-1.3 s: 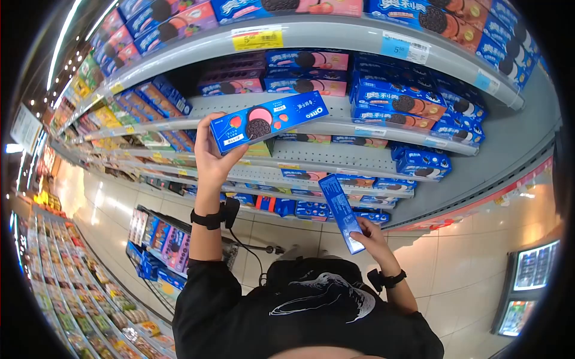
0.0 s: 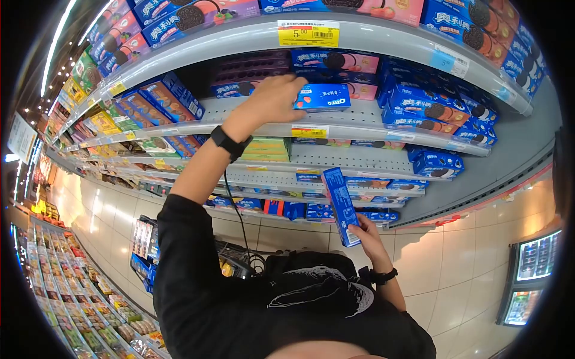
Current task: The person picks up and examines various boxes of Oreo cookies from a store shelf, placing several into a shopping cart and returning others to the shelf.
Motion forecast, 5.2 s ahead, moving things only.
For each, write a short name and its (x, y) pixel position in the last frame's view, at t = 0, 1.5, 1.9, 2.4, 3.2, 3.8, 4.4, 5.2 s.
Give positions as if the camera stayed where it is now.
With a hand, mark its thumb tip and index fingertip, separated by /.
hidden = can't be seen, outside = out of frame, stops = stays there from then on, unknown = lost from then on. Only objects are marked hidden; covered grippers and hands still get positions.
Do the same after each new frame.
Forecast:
blue and pink strawberry Oreo box: (305, 97) (337, 101) stops
blue and purple berry Oreo box: (341, 206) (346, 208) (348, 187) (392, 198) (369, 236) (326, 300) (335, 320) (304, 324)
left hand: (300, 111)/(303, 85) (310, 89)/(316, 75) (338, 193)/(329, 155) (377, 190)/(386, 190) (341, 252)/(340, 234) (281, 303)/(293, 291) (317, 340)/(320, 325) (285, 326)/(293, 316)
right hand: (349, 227)/(348, 215) (352, 230)/(355, 214) (353, 217)/(360, 193) (413, 207)/(420, 187) (399, 226)/(400, 212) (369, 291)/(361, 281) (369, 299)/(365, 283) (337, 324)/(329, 316)

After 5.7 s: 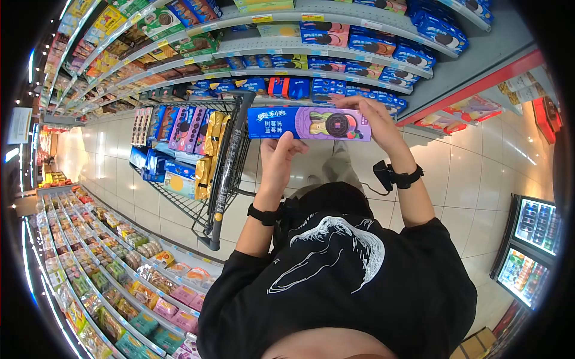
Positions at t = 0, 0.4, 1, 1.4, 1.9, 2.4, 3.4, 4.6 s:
blue and purple berry Oreo box: (309, 124) (306, 123) (292, 128) (286, 135) (288, 126) (288, 137) (388, 192) (423, 233)
left hand: (286, 133)/(296, 130) (279, 132)/(291, 128) (271, 135)/(272, 137) (267, 143)/(269, 144) (268, 135)/(270, 137) (247, 147)/(271, 143) (355, 187)/(358, 179) (403, 226)/(397, 231)
right hand: (357, 100)/(339, 106) (372, 90)/(337, 97) (333, 124)/(324, 114) (330, 127)/(318, 123) (326, 126)/(320, 111) (328, 136)/(322, 119) (417, 184)/(411, 171) (449, 235)/(441, 222)

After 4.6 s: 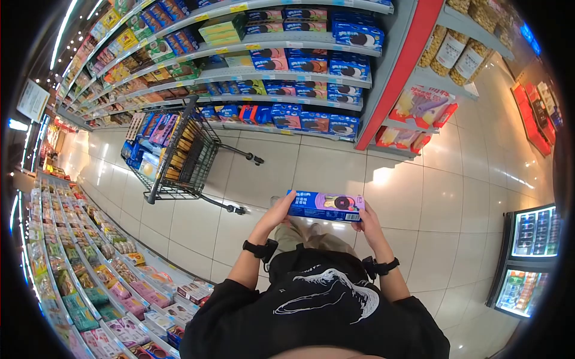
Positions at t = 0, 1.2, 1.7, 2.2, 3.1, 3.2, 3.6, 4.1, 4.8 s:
blue and purple berry Oreo box: (325, 206) (338, 194) (321, 173) (271, 132) (209, 16) (205, 10) (205, 2) (210, 4) (214, 3)
left hand: (293, 191)/(298, 205) (336, 209)/(338, 175) (290, 184)/(294, 149) (236, 144)/(234, 132) (188, 21)/(188, 17) (185, 14)/(185, 10) (194, 9)/(188, 7) (196, 14)/(194, 11) (164, 45)/(166, 41)
right hand: (360, 207)/(353, 198) (359, 213)/(380, 183) (348, 192)/(364, 165) (296, 142)/(298, 113) (220, 13)/outside (216, 6)/outside outside outside (178, 69)/(173, 68)

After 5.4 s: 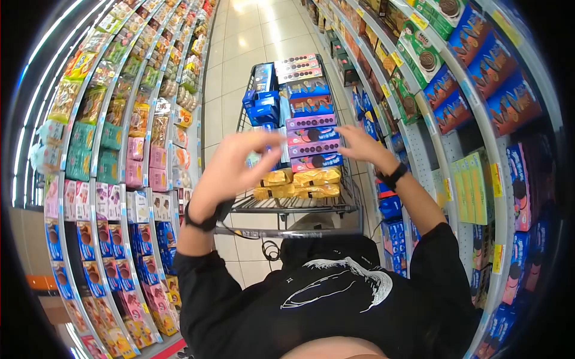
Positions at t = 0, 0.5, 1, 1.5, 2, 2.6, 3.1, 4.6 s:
blue and purple berry Oreo box: (313, 135) (311, 133) (307, 127) (280, 97) (386, 226) (441, 335) (447, 343) (467, 290)
blue and purple berry Oreo box: (314, 148) (313, 148) (307, 139) (301, 107) (427, 261) (433, 358) outside (461, 321)
left hand: (277, 155)/(281, 142) (302, 141)/(295, 138) (297, 132)/(287, 133) (275, 115)/(276, 104) (395, 221)/(401, 212) (445, 347)/(451, 336) (445, 348)/(459, 342) (477, 294)/(484, 280)
right hand: (340, 151)/(336, 131) (318, 154)/(304, 124) (313, 144)/(305, 117) (305, 142)/(325, 91) (408, 265)/(450, 229) outside outside (454, 333)/(475, 321)

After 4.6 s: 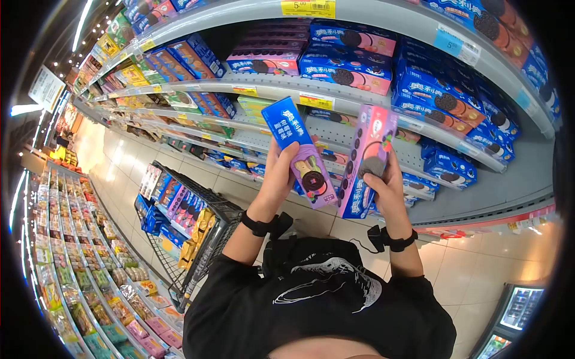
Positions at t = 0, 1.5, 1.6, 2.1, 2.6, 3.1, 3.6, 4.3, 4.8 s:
blue and purple berry Oreo box: (300, 153) (251, 117) (238, 113) (231, 106) (222, 116) (206, 110) (213, 105) (231, 83) (254, 52)
blue and purple berry Oreo box: (367, 162) (279, 106) (284, 95) (279, 92) (291, 91) (271, 33) (263, 19) (296, 14) (231, 30)
left hand: (295, 142)/(301, 129) (246, 142)/(236, 103) (240, 138)/(224, 107) (236, 114)/(228, 115) (226, 118)/(216, 116) (212, 127)/(195, 95) (222, 120)/(206, 87) (242, 94)/(221, 65) (257, 51)/(258, 46)
right hand: (364, 176)/(380, 140) (269, 104)/(281, 91) (301, 88)/(300, 80) (308, 89)/(308, 82) (326, 55)/(332, 49) (300, 11)/(301, 10) (285, 9)/outside (313, 12)/(318, 3) (265, 56)/(269, 38)

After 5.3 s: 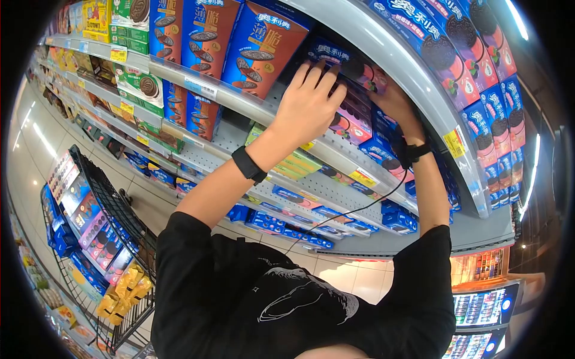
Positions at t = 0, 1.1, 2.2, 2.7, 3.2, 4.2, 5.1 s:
blue and purple berry Oreo box: (346, 66) (343, 67) (336, 64) (350, 84) (350, 84) hidden hidden
bunch of blue and pink Oreo boxes: (119, 263) (119, 263) (119, 263) (119, 263) (119, 263) (119, 267) (97, 276)
left hand: (330, 103)/(341, 83) (324, 119)/(331, 100) (343, 156)/(349, 133) (333, 307)/(332, 292) (78, 329)/(72, 319) (116, 277)/(112, 273) (80, 286)/(77, 271)
right hand: (369, 92)/(377, 64) (363, 72)/(372, 68) (355, 88)/(360, 59) (281, 210)/(274, 215) (143, 248)/(146, 249) (131, 260)/(123, 248) (115, 283)/(96, 255)

